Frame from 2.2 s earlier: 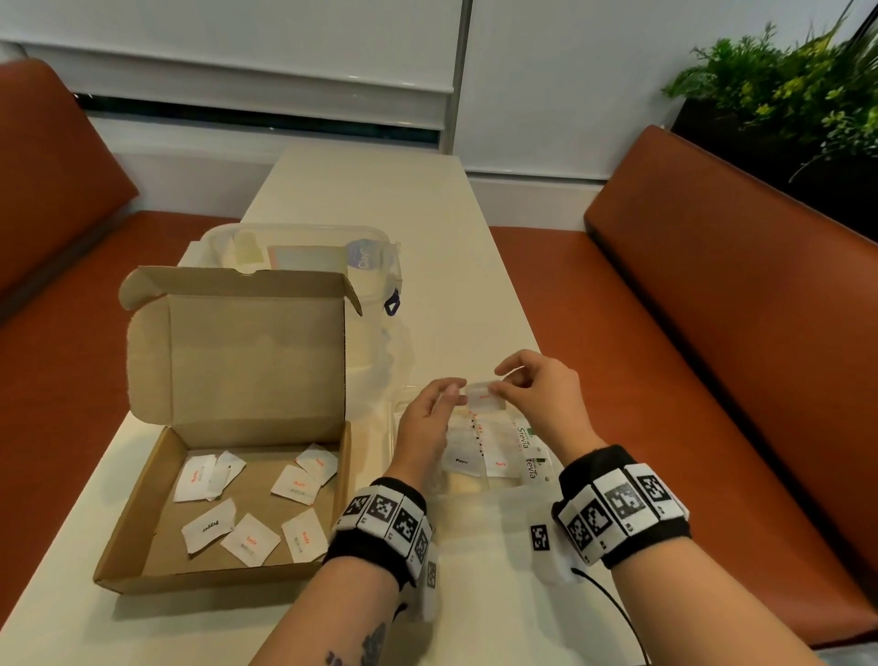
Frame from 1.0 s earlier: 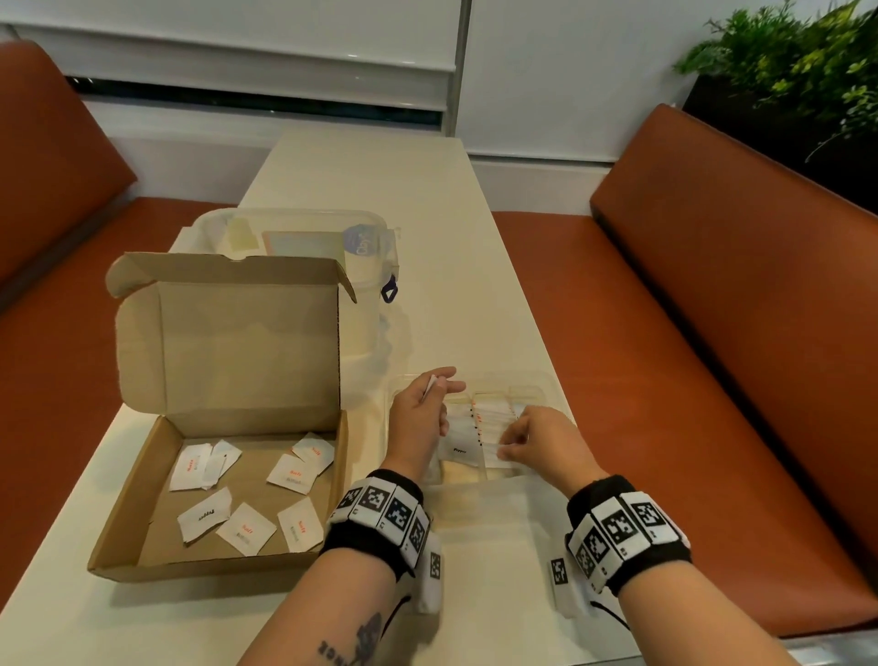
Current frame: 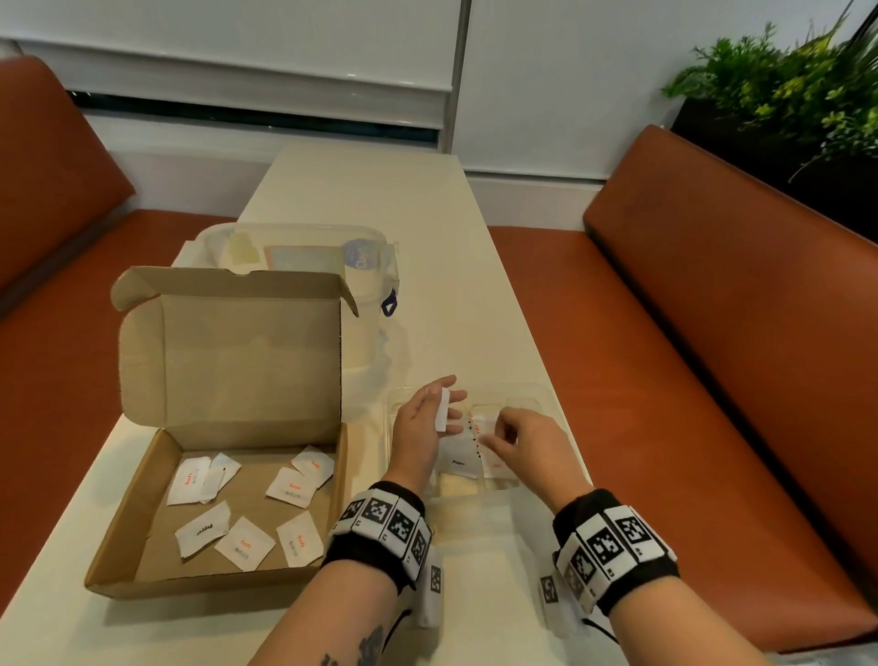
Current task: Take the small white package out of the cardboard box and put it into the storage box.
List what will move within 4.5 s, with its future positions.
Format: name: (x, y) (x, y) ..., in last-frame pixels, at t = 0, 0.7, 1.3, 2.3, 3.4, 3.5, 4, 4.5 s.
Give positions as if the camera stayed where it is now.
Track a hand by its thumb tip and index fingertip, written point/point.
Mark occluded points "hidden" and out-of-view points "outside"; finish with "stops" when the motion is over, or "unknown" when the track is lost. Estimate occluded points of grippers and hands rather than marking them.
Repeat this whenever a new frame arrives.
small white packet with orange print: (442, 409) (469, 395) (473, 403) (495, 440) (492, 451) stops
bunch of small white packets: (300, 478) (300, 478) (300, 478) (300, 478) (300, 478) (300, 478) (317, 472) (324, 477)
left hand: (432, 384)/(456, 377) (464, 392)/(468, 390) (460, 386)/(461, 371) (425, 404)/(423, 373) (260, 429)/(272, 427) (260, 463)/(280, 439) (303, 479)/(308, 445) (309, 488)/(307, 462)
right hand: (479, 433)/(498, 443) (479, 381)/(474, 380) (488, 394)/(488, 404) (511, 465)/(512, 457) (317, 474)/(310, 468) (316, 481)/(306, 465) (329, 507)/(325, 474) (345, 510)/(337, 483)

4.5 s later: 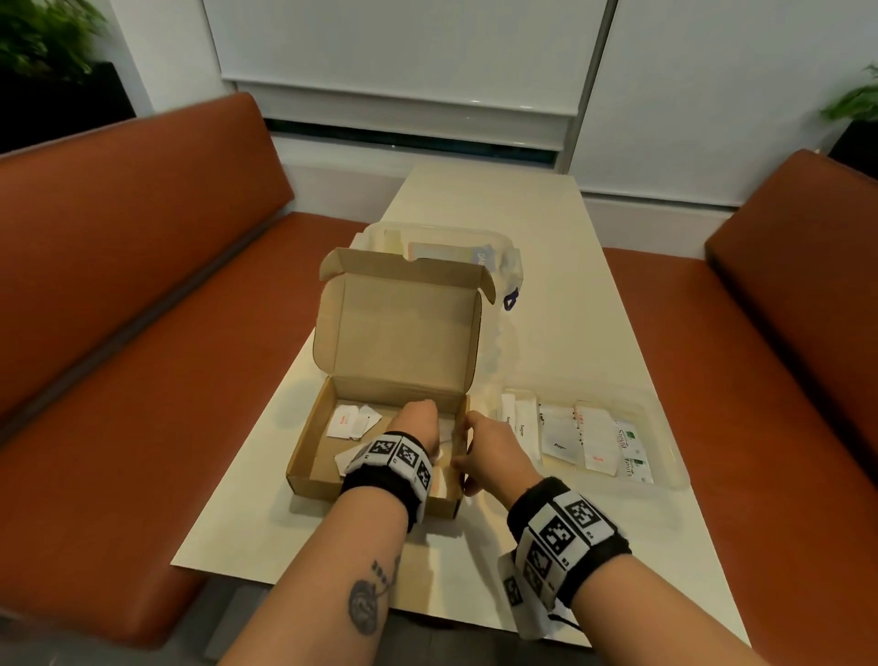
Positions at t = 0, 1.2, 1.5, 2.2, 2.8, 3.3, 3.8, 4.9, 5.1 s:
bunch of small white packets: (443, 434) (376, 382) (317, 383) (319, 394) (323, 389) (361, 381) (356, 388) (330, 392) (331, 392)
small white salt packet: (343, 422) (343, 422) (343, 422) (356, 413) (368, 405) (380, 400) hidden hidden hidden
left hand: (430, 440)/(428, 420) (363, 366)/(378, 376) (317, 371)/(326, 372) (315, 382)/(319, 389) (322, 379)/(322, 384) (372, 367)/(375, 376) (365, 388)/(364, 381) (333, 392)/(327, 384) (333, 393)/(326, 385)
right hand: (462, 460)/(457, 438) (393, 381)/(396, 382) (361, 390)/(369, 396) (348, 431)/(356, 412) (381, 430)/(386, 414) (389, 431)/(392, 417) (377, 398)/(378, 388) (366, 474)/(357, 446) (365, 473)/(361, 446)

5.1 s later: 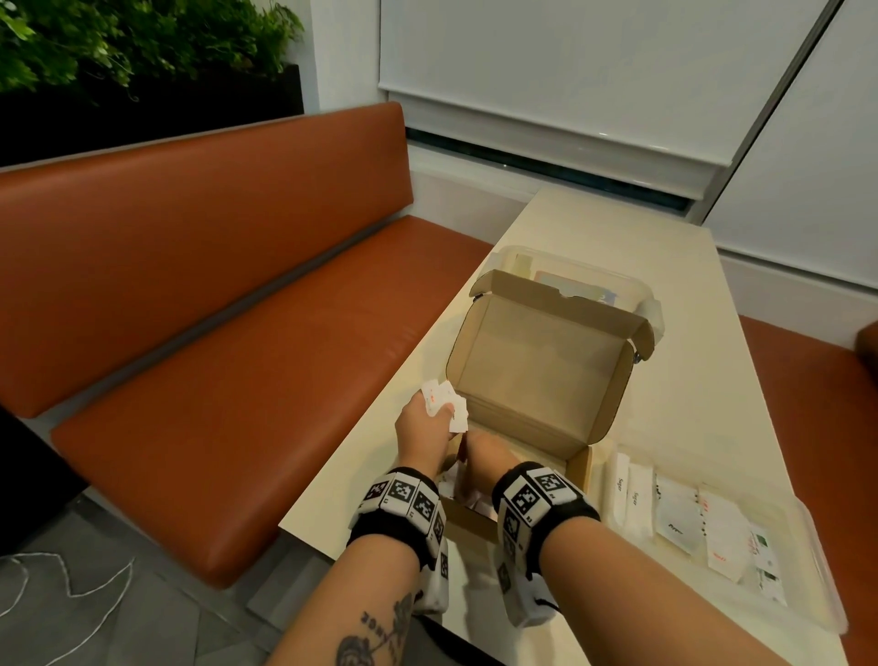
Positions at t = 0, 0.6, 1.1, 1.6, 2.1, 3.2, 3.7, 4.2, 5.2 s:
bunch of small white packets: (444, 404) (458, 405) (460, 419) (456, 415) (460, 419) (467, 423) (559, 412) (704, 487) (715, 479)
small white salt packet: hidden hidden hidden hidden hidden hidden (612, 444) (786, 506) (777, 515)
left hand: (447, 405)/(439, 394) (454, 413)/(449, 395) (477, 419)/(468, 406) (461, 416)/(447, 403) (458, 415)/(453, 406) (470, 425)/(456, 404) (565, 420)/(562, 366) (703, 482)/(732, 485) (751, 507)/(742, 497)
right hand: (461, 493)/(458, 463) (479, 438)/(488, 417) (475, 435)/(473, 426) (488, 504)/(476, 480) (493, 426)/(496, 424) (535, 523)/(519, 496) (611, 433)/(611, 436) (780, 505)/(781, 509) (786, 515)/(795, 515)

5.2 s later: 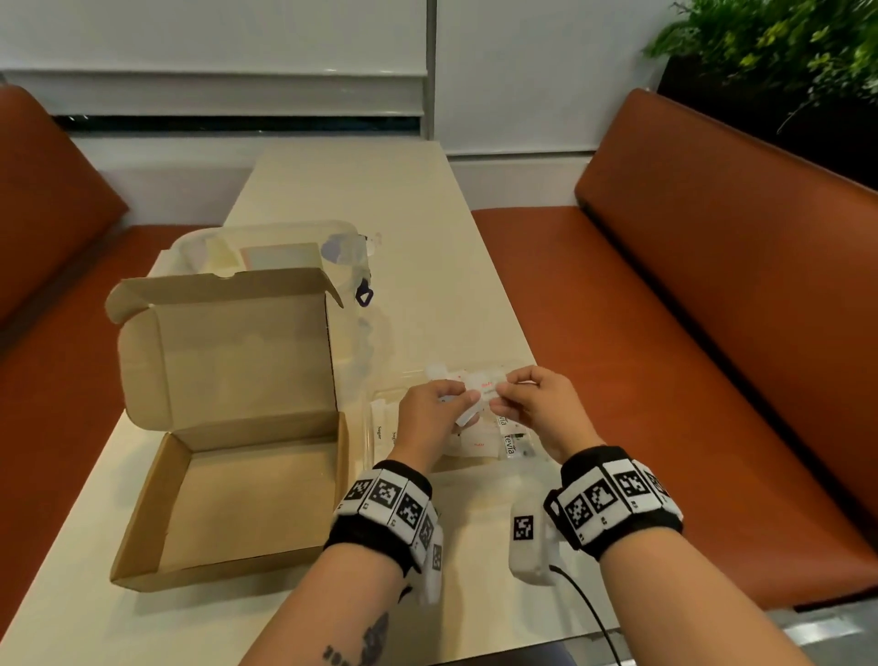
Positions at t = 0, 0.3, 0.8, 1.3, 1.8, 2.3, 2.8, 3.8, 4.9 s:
bunch of small white packets: (446, 384) (455, 395) (422, 394) (427, 401) (426, 401) (420, 392) stops
small white salt packet: (481, 395) (475, 404) (476, 443) (469, 431) (475, 441) (475, 441) (475, 441) (475, 441) hidden
small white salt packet: hidden hidden hidden hidden (438, 411) (435, 412) (448, 395) (441, 389) (473, 428)
left hand: (478, 393)/(470, 388) (478, 404)/(468, 400) (427, 401)/(443, 386) (426, 405)/(433, 373) (427, 403)/(446, 388) (423, 401)/(442, 382) (433, 391)/(443, 385) (441, 391)/(446, 392) (418, 400)/(430, 381)
right hand: (499, 387)/(503, 383) (476, 403)/(477, 400) (474, 438)/(474, 435) (483, 443)/(482, 435) (463, 394)/(468, 403) (449, 405)/(454, 404) (447, 376)/(441, 377) (448, 384)/(453, 387) (487, 447)/(492, 439)

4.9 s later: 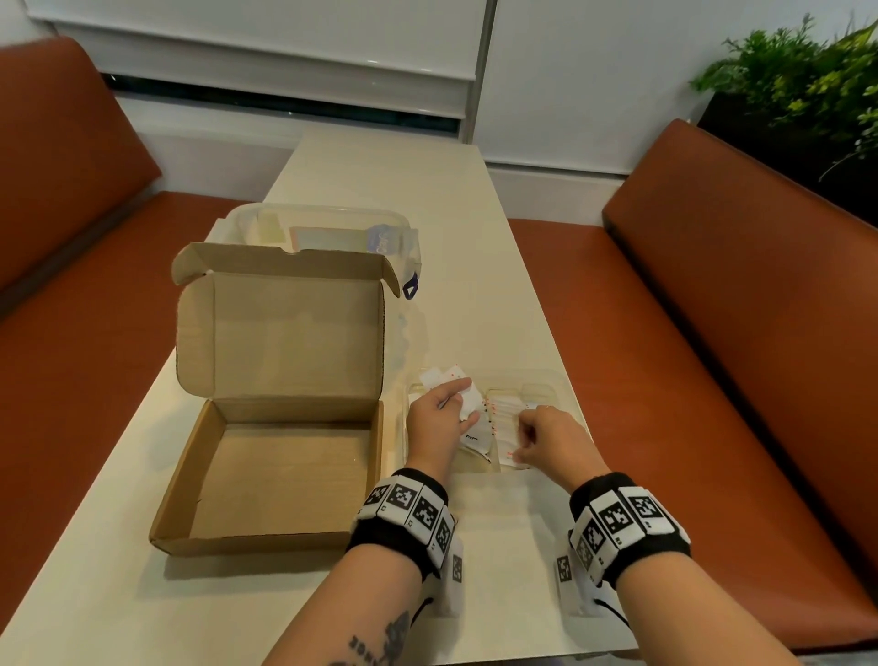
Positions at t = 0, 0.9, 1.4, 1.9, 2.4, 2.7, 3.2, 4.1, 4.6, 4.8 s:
bunch of small white packets: (454, 390) (442, 385) (466, 400) (467, 401) (461, 395) (463, 400) (459, 400) (425, 381) (432, 380) (443, 387)
small white pepper packet: hidden hidden hidden (491, 405) (497, 394) (499, 381) (491, 395) (471, 426) (466, 431) (465, 432)
left hand: (457, 398)/(473, 381) (447, 393)/(460, 373) (479, 399)/(473, 364) (471, 395)/(475, 376) (474, 400)/(475, 371) (466, 394)/(481, 375) (478, 390)/(478, 392) (432, 386)/(440, 366) (440, 387)/(448, 363) (443, 388)/(442, 355)
right hand: (518, 454)/(528, 446) (473, 437)/(486, 432) (488, 380)/(493, 383) (497, 397)/(502, 395) (505, 394)/(504, 394) (501, 387)/(511, 390) (494, 382)/(492, 380) (471, 445)/(482, 442) (462, 442)/(472, 425) (466, 431)/(474, 416)

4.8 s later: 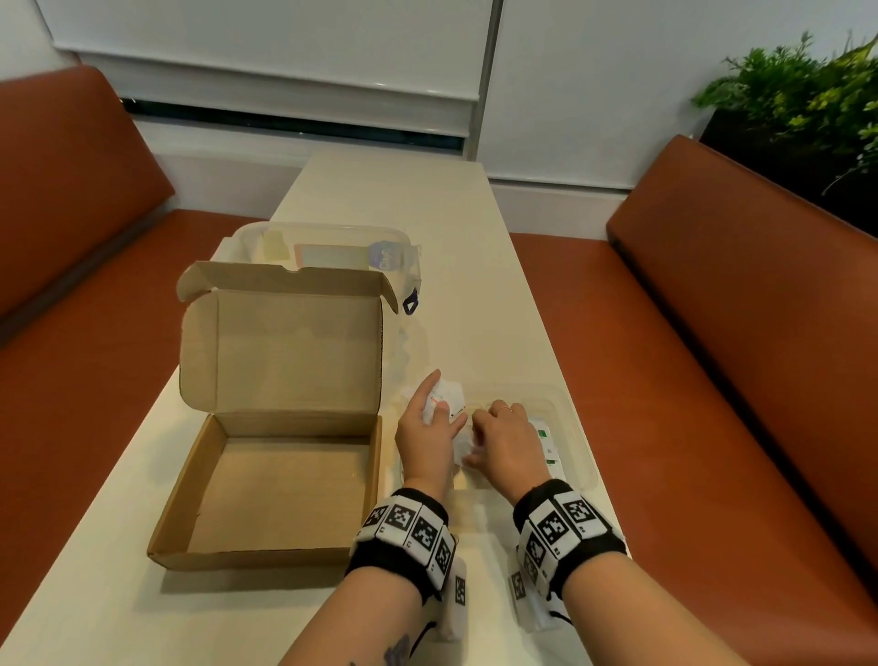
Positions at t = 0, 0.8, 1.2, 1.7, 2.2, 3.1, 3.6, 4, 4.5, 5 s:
bunch of small white packets: (442, 402) (454, 404) (444, 401) (435, 396) (412, 394) (417, 394) (422, 398) (425, 399) (453, 406) (450, 407)
small white salt packet: hidden hidden (471, 395) (467, 395) (425, 373) (432, 377) (437, 382) (454, 393) (505, 431) (507, 451)
small white packet: hidden hidden hidden (484, 386) (459, 428) (460, 457) (455, 449) hidden hidden hidden
left hand: (441, 403)/(440, 370) (474, 407)/(452, 368) (447, 402)/(452, 371) (465, 393)/(464, 386) (414, 385)/(419, 376) (418, 389)/(418, 381) (424, 392)/(430, 388) (442, 396)/(446, 393) (451, 404)/(463, 393) (449, 404)/(459, 391)
right hand: (464, 446)/(473, 431) (466, 396)/(481, 399) (483, 385)/(484, 393) (481, 390)/(483, 379) (464, 420)/(463, 408) (469, 450)/(460, 453) (468, 441)/(466, 446) (474, 386)/(462, 358) (510, 430)/(515, 435) (506, 472)/(517, 467)

